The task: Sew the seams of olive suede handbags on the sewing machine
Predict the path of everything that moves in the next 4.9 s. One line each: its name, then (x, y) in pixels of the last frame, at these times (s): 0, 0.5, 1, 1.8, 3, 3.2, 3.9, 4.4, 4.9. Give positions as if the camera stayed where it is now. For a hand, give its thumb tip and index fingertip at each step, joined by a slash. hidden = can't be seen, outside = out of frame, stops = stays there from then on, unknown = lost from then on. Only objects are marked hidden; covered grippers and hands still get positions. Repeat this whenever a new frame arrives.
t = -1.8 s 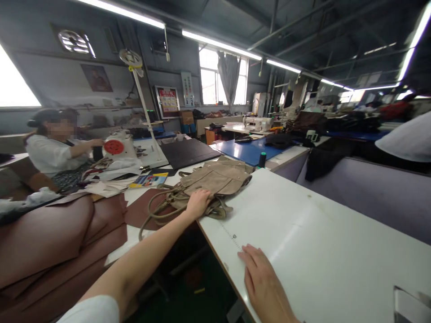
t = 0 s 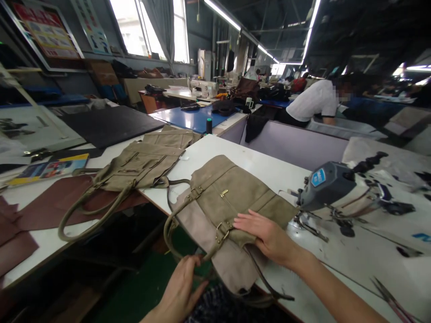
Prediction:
olive suede handbag: (226, 215) (224, 217) (205, 212) (211, 209) (224, 212) (223, 216) (221, 218) (245, 207) (246, 215)
right hand: (255, 233)/(232, 227) (269, 212)/(252, 204) unknown

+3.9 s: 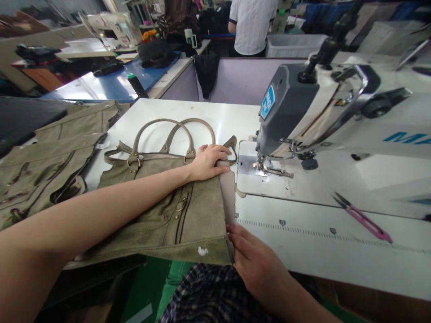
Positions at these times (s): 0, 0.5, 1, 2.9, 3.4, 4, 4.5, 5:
olive suede handbag: (165, 208) (198, 180) (198, 190) (196, 206) (200, 209) (194, 209) (194, 206) (195, 203)
left hand: (230, 171)/(227, 166) (250, 154)/(252, 148) (253, 160)/(254, 155) (211, 258)/(212, 265) (235, 232)/(242, 231) (232, 219)/(252, 213) (240, 213)/(273, 198) (236, 193)/(250, 187)
right hand: (231, 256)/(216, 251) (262, 217)/(246, 224) (268, 231)/(243, 229) (265, 262)/(238, 241) (260, 251)/(245, 243) (259, 264)/(241, 250) (260, 265)/(244, 260) (258, 263)/(239, 253)

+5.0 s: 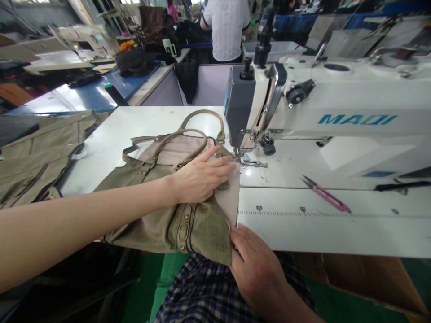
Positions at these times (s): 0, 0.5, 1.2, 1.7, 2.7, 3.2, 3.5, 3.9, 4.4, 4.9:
olive suede handbag: (174, 199) (177, 201) (177, 169) (160, 206) (170, 200) (174, 192) (177, 191) (181, 191) (179, 190) (177, 188)
left hand: (214, 187)/(227, 179) (233, 202)/(235, 192) (212, 187)/(208, 167) (222, 200)/(226, 195) (207, 186)/(233, 172) (226, 181)/(208, 189) (229, 269)/(241, 244) (220, 277)/(232, 228) (197, 259)/(223, 222) (212, 257)/(225, 230)
right hand: (234, 246)/(219, 241) (247, 239)/(231, 234) (246, 198)/(233, 196) (246, 191)/(228, 183) (243, 197)/(232, 194) (248, 192)/(230, 183) (238, 223)/(226, 228) (249, 234)/(235, 238) (239, 247)/(225, 243) (250, 237)/(235, 239)

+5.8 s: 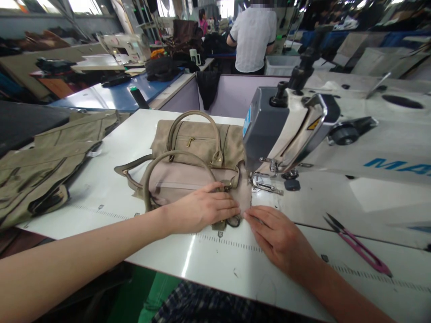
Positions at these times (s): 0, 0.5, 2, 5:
olive suede handbag: (194, 170) (198, 154) hidden (145, 236)
left hand: (226, 216)/(242, 214) (229, 187)/(244, 185) (12, 217)/(26, 198) (216, 189)/(217, 179)
right hand: (256, 227)/(242, 217) (257, 213)/(245, 194) unknown

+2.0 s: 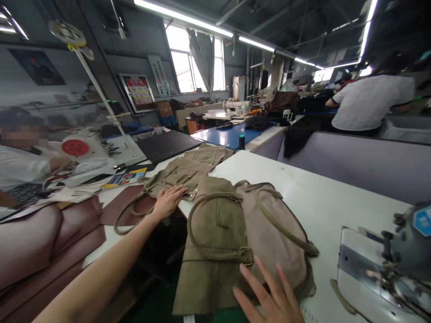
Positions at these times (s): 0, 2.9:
left hand: (181, 195)/(187, 188) (325, 258)/(327, 246)

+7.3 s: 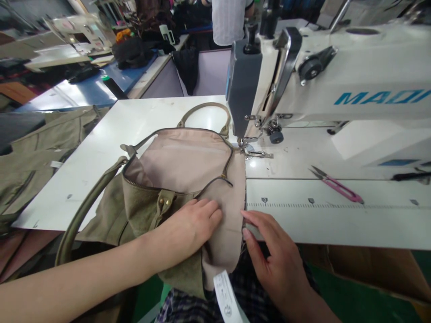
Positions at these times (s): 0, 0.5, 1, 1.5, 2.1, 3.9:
olive suede handbag: (172, 202) (170, 200) (171, 198) (177, 190) (177, 191) (161, 181)
left hand: (212, 224)/(215, 226) (208, 226)/(215, 225) (223, 216)/(253, 198) unknown
right hand: (249, 231)/(241, 215) (247, 224)/(237, 208) (237, 223)/(225, 223) (240, 224)/(225, 223) (242, 242)/(227, 234) (248, 178)/(230, 177)

